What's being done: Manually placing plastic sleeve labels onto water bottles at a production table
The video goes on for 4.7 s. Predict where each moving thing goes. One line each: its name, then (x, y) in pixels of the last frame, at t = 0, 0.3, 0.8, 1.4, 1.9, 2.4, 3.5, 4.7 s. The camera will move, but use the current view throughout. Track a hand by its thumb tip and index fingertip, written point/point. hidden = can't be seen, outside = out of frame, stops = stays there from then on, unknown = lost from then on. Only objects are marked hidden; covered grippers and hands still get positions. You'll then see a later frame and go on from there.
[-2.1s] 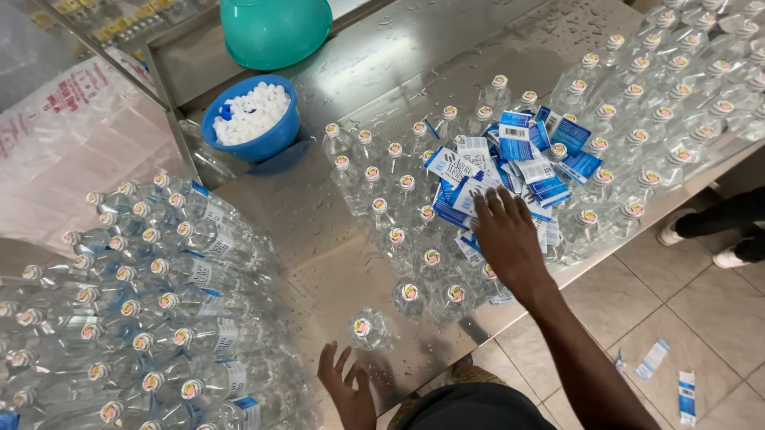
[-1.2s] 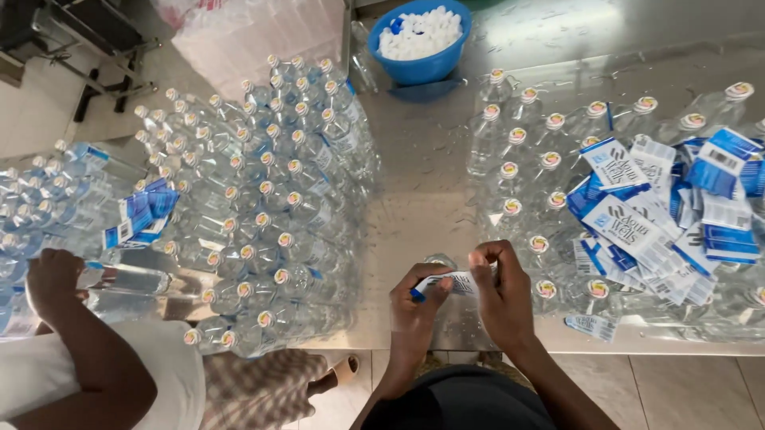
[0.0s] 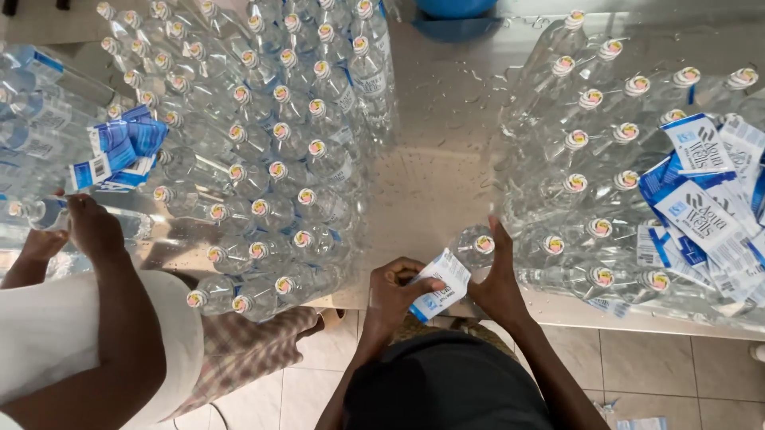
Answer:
clear capped water bottle: (475, 251) (450, 254) (445, 250) (445, 250) (445, 250) (445, 250) (444, 250) (368, 120)
blue and white sleeve label: (439, 287) (428, 274) (450, 266) (443, 249) (444, 257) (447, 258) (445, 261) hidden
left hand: (445, 282)/(432, 271) (441, 272)/(425, 267) (466, 263)/(456, 261) (439, 232)/(444, 226) (424, 243)/(433, 223) (427, 246)/(430, 224) (415, 268)/(416, 250) (392, 270)/(389, 254)
right hand: (460, 273)/(494, 222) (433, 271)/(462, 225) (468, 260)/(458, 244) (471, 245)/(454, 230) (459, 252)/(451, 231) (469, 248)/(458, 224) (471, 263)/(476, 224) (520, 66)/(552, 40)

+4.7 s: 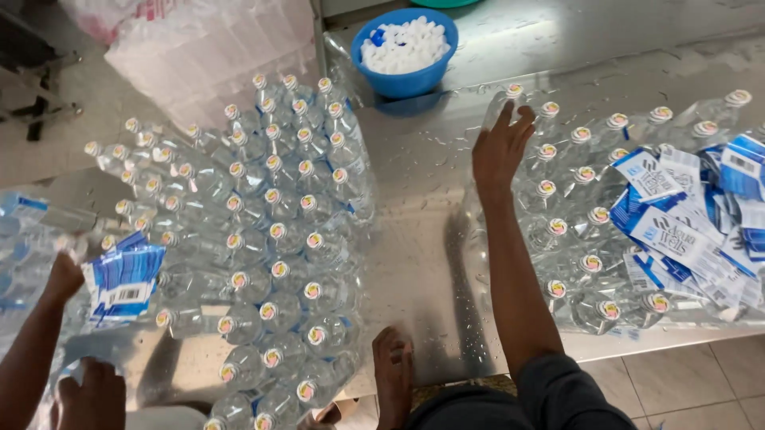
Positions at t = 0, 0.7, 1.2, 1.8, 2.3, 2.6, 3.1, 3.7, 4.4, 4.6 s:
clear capped water bottle: (504, 149) (486, 246) (492, 304) stops
blue and white sleeve label: hidden hidden hidden (662, 280) (555, 343) (506, 372) (525, 384) (512, 373) (514, 341) (505, 308)
left hand: (406, 344)/(399, 328) (436, 337)/(436, 321) (466, 332)/(457, 310) (531, 323)/(546, 311) (525, 327)/(532, 321) (478, 342)/(484, 333) (479, 343)/(495, 364) (516, 349)/(499, 341) (490, 306)/(490, 302) (476, 296)/(482, 280)
right hand: (478, 136)/(499, 114) (471, 249)/(477, 245) (650, 262)/(640, 236) (665, 288)/(656, 275) (558, 311)/(548, 298) (480, 392)/(509, 406) (511, 318)/(532, 348) (525, 368)/(510, 345) (533, 347)/(532, 345) (524, 328)/(515, 325)

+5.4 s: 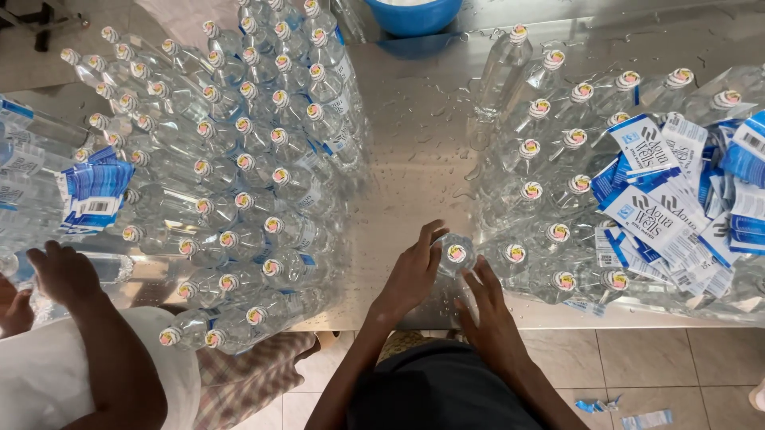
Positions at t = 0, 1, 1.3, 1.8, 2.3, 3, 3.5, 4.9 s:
clear capped water bottle: (454, 257) (452, 259) (448, 256) (340, 183) stops
clear capped water bottle: (504, 258) (504, 258) (504, 258) (504, 258) (497, 261) (467, 269) (439, 276) (439, 276)
blue and white sleeve label: (453, 265) (445, 267) (433, 259) (341, 189) stops
blue and white sleeve label: hidden hidden hidden hidden (666, 231) (442, 301) (452, 295) (454, 315)
left hand: (440, 247)/(445, 226) (427, 265)/(429, 262) (418, 262)/(424, 265) (369, 277)/(369, 265) (505, 282)/(493, 234) (420, 313)/(445, 274) (430, 293)/(432, 288) (470, 299)/(454, 288)
right hand: (457, 304)/(461, 273) (466, 297)/(479, 271) (433, 282)/(461, 257) (374, 236)/(395, 206) (636, 245)/(650, 220) (482, 327)/(465, 300) (471, 267)/(485, 279) (468, 315)/(466, 281)

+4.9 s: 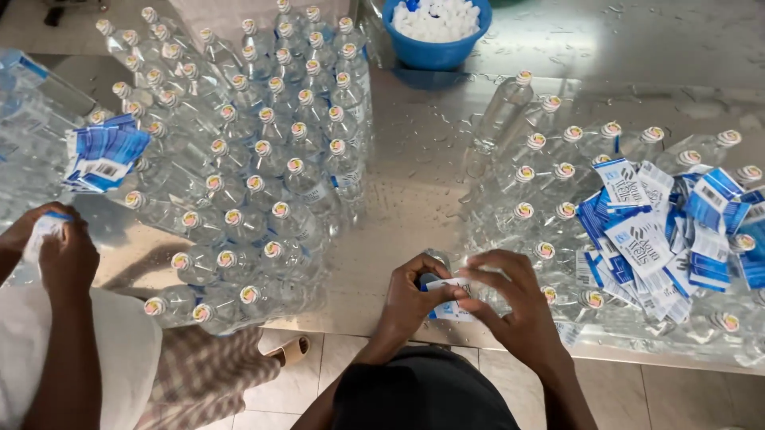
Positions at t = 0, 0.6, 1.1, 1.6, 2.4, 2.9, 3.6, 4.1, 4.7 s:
clear capped water bottle: (436, 263) (436, 263) (436, 263) (436, 263) (436, 263) (436, 267) (431, 273) (334, 216) (334, 216)
blue and white sleeve label: (448, 300) (453, 283) (432, 256) (432, 269) (436, 276) (434, 276) (416, 274) (342, 222) (342, 222)
left hand: (464, 288)/(449, 278) (435, 265)/(438, 268) (426, 239)/(434, 236) (421, 247)/(434, 242) (416, 255)/(427, 249) (409, 272)/(416, 249) (399, 275)/(404, 278) (410, 284)/(413, 278) (504, 248)/(503, 202)
right hand: (463, 298)/(464, 267) (465, 293)/(467, 296) (454, 288)/(452, 285) (444, 304)/(439, 295) (451, 276)/(455, 261) (459, 276)/(452, 254) (415, 297)/(426, 277) (415, 260)/(429, 229) (638, 275)/(654, 256)

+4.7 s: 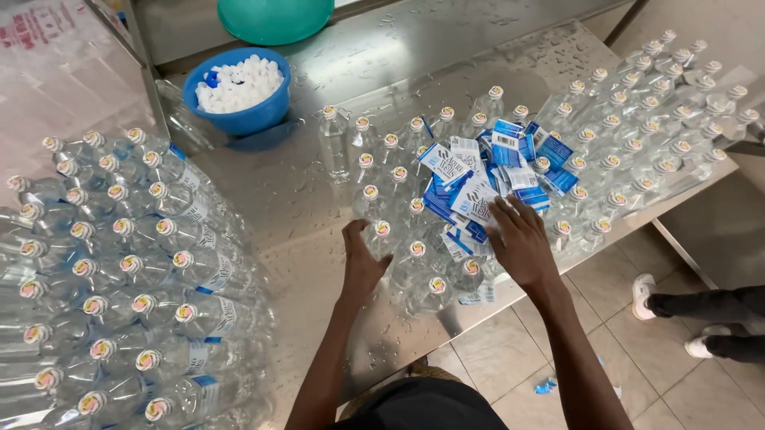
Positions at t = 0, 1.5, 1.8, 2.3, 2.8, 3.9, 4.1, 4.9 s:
clear capped water bottle: (381, 242) (336, 309) stops
blue and white sleeve label: (498, 215) (334, 360) (346, 348) (365, 336) (351, 338) (338, 313) stops
left hand: (392, 258)/(369, 221) (299, 348)/(321, 337) (323, 310)/(338, 351) (359, 331)/(346, 314) (354, 324)/(343, 321) (320, 305)/(324, 281) (323, 322)/(316, 286) (333, 321)/(314, 293)
right hand: (489, 228)/(491, 207) (334, 364)/(359, 361) (333, 340)/(367, 354) (350, 290)/(370, 300) (365, 333)/(361, 307) (350, 293)/(330, 279) (362, 301)/(338, 285) (354, 307)/(330, 291)

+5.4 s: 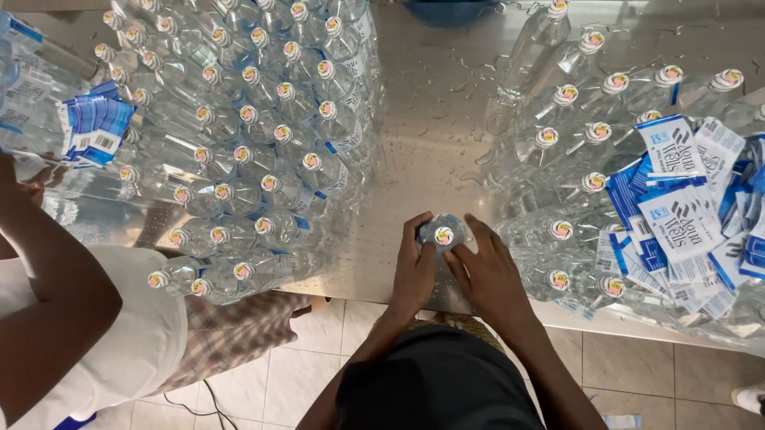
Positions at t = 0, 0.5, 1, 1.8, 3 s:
clear capped water bottle: (443, 238) (443, 238) (443, 238) (443, 240) (358, 222)
blue and white sleeve label: (440, 236) (444, 247) (445, 250) (443, 248) (362, 234)
left hand: (427, 245)/(428, 214) (427, 249)/(428, 216) (432, 251)/(425, 217) (419, 250)/(424, 217) (335, 272)/(339, 268)
right hand: (445, 256)/(454, 259) (466, 238)/(457, 223) (468, 247)/(458, 218) (470, 242)/(460, 216) (360, 245)/(374, 211)

